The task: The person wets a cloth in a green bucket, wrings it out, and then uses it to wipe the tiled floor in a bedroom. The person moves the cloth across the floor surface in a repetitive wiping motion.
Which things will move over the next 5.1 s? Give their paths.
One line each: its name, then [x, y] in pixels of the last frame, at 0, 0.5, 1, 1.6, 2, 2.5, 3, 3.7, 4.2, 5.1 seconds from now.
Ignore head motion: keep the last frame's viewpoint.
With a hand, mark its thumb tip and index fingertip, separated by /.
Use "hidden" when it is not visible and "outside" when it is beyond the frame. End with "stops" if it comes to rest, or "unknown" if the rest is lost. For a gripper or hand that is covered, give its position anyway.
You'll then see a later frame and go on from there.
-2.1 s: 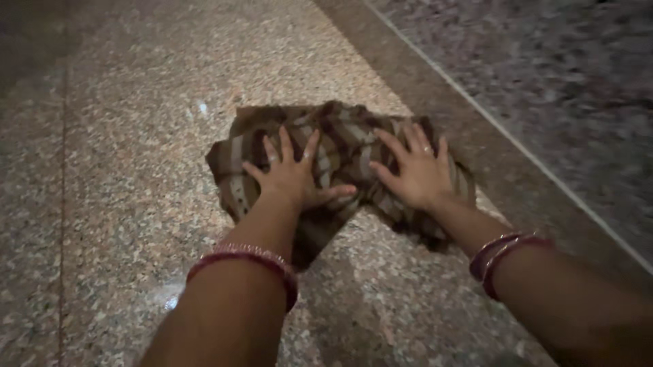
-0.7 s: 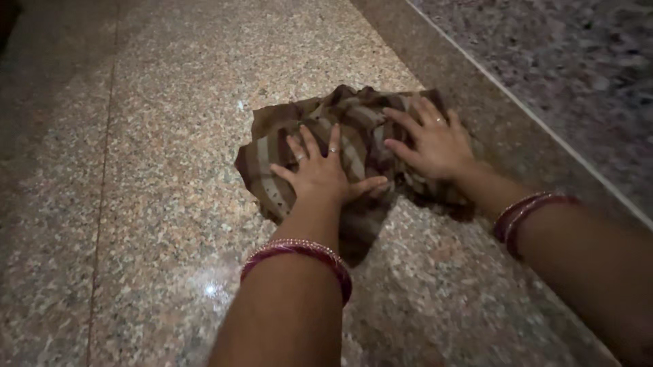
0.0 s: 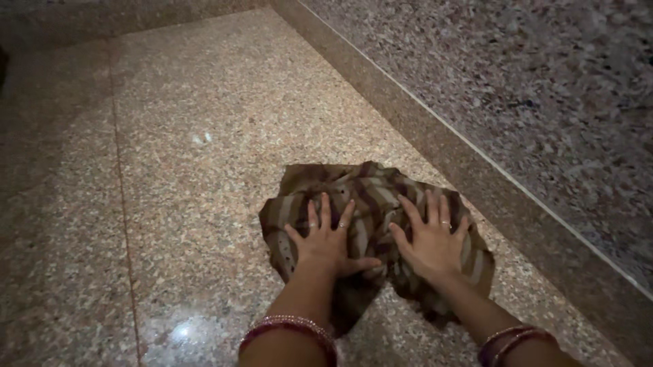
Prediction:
brown striped cloth: [374, 234] [287, 229] [197, 271] [198, 315] [171, 348] [208, 303] [196, 295] [297, 210] [392, 238] [358, 165]
left hand: [379, 271]/[351, 201] [287, 264]/[259, 197] [184, 311]/[161, 242] [188, 356]/[164, 290] [130, 328]/[114, 310] [160, 242]/[162, 234] [192, 267]/[149, 251] [297, 195]/[287, 170] [386, 225]/[378, 186] [351, 148]/[340, 128]
right hand: [392, 227]/[405, 195] [299, 218]/[311, 185] [200, 306]/[218, 224] [228, 323]/[211, 265] [150, 339]/[155, 327] [200, 240]/[196, 219] [206, 287]/[187, 259] [309, 190]/[313, 166] [415, 236]/[425, 194] [374, 156]/[375, 129]

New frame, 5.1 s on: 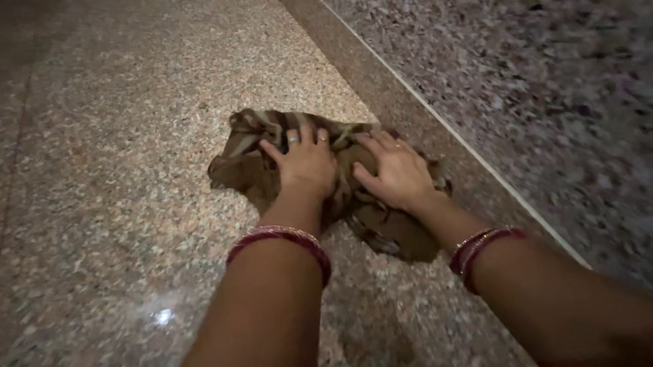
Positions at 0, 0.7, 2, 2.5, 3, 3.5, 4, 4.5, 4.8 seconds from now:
brown striped cloth: [337, 178] [439, 314] [265, 274] outside outside outside outside outside outside
left hand: [329, 156]/[319, 128] [441, 286]/[418, 229] [246, 244]/[220, 202] outside/[12, 342] outside outside/[128, 340] outside outside outside
right hand: [356, 169]/[360, 134] [472, 327]/[479, 266] [274, 256]/[283, 203] outside/[101, 313] [236, 366]/[226, 306] [238, 351]/[226, 298] outside/[67, 332] outside outside

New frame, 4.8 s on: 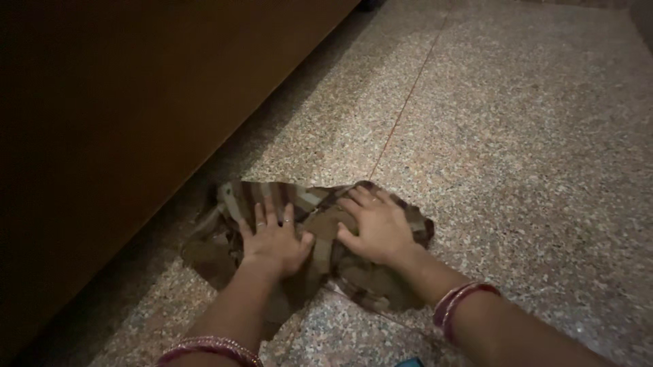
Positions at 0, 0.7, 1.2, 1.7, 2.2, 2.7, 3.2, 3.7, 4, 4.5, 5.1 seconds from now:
brown striped cloth: [311, 245] [318, 200] [284, 264] [333, 216] [332, 213] [327, 256] [333, 272] [439, 326] outside outside outside
left hand: [310, 235]/[286, 202] [320, 183]/[296, 162] [285, 253]/[254, 226] [353, 200]/[315, 171] [344, 206]/[317, 172] [340, 247]/[320, 198] [354, 261]/[328, 211] [474, 333]/[435, 260] outside/[491, 336] outside outside
right hand: [339, 228]/[342, 198] [336, 175]/[344, 147] [306, 239]/[306, 205] [369, 190]/[363, 163] [359, 199]/[363, 166] [352, 260]/[375, 221] [369, 280]/[395, 239] [503, 345]/[527, 305] outside outside outside

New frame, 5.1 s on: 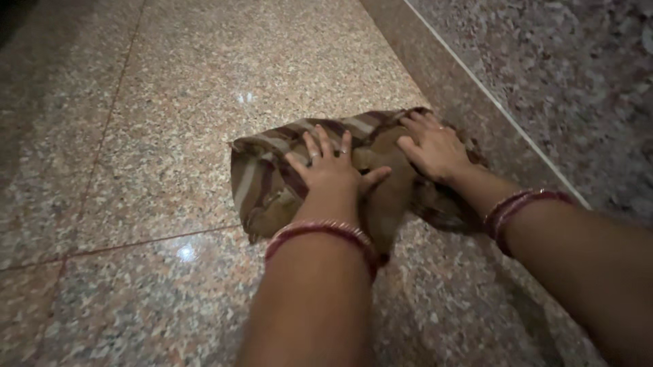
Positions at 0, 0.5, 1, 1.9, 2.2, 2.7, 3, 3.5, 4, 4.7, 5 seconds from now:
brown striped cloth: [362, 178] [400, 253] [431, 304] [379, 207] [414, 283] [453, 353] [422, 301] [255, 249] [238, 298] outside outside
left hand: [391, 174]/[346, 130] [427, 272]/[384, 202] [455, 331]/[411, 233] [406, 216]/[352, 150] [446, 314]/[391, 217] outside/[425, 265] [447, 328]/[393, 222] [269, 249]/[214, 197] [248, 305]/[172, 249] outside outside/[54, 366]
right hand: [403, 141]/[408, 118] [450, 229]/[457, 192] [490, 291]/[499, 245] [427, 182]/[433, 154] [481, 273]/[487, 232] [522, 351]/[535, 302] [478, 276]/[490, 235] [303, 202]/[312, 168] [269, 237]/[269, 199] outside/[204, 313] [199, 357]/[172, 293]

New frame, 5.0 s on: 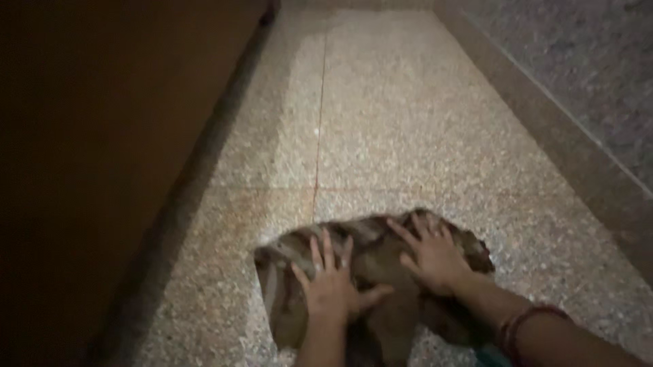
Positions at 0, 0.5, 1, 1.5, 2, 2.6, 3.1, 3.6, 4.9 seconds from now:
brown striped cloth: [372, 285] [371, 279] [265, 342] outside [220, 307] outside [397, 344] [481, 283] outside
left hand: [393, 294]/[346, 236] [385, 285]/[344, 234] [277, 351]/[232, 294] outside/[194, 328] [226, 305]/[175, 270] outside/[273, 333] [426, 347]/[363, 292] [506, 286]/[449, 241] outside/[416, 313]
right hand: [402, 259]/[393, 219] [398, 255]/[399, 222] [294, 302]/[294, 262] [262, 343]/[256, 299] [241, 279]/[235, 247] [351, 346]/[336, 303] [448, 305]/[427, 272] [529, 259]/[512, 238] outside/[484, 303]

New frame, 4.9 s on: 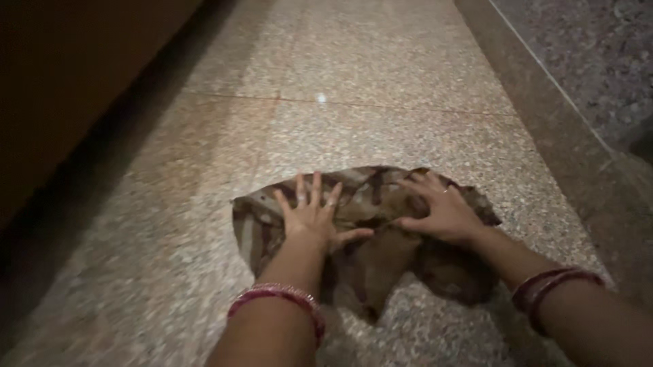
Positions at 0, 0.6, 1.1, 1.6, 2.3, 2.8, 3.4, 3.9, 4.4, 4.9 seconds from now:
brown striped cloth: [367, 232] [423, 157] [468, 202] [479, 230] [477, 219] [426, 294] [363, 344] [505, 313] [487, 259] [491, 323]
left hand: [372, 235]/[339, 181] [437, 173]/[398, 123] [483, 222]/[454, 157] [493, 250]/[466, 170] [503, 246]/[458, 174] [443, 335]/[404, 234] outside/[328, 280] [532, 356]/[483, 250] [521, 292]/[477, 209] outside/[473, 270]
right hand: [400, 226]/[400, 180] [448, 134]/[452, 118] [510, 184]/[527, 164] [517, 220]/[530, 197] [511, 199]/[516, 177] [455, 269]/[473, 233] [396, 322]/[413, 270] [550, 290]/[560, 256] [535, 239]/[546, 214] [535, 297]/[546, 259]

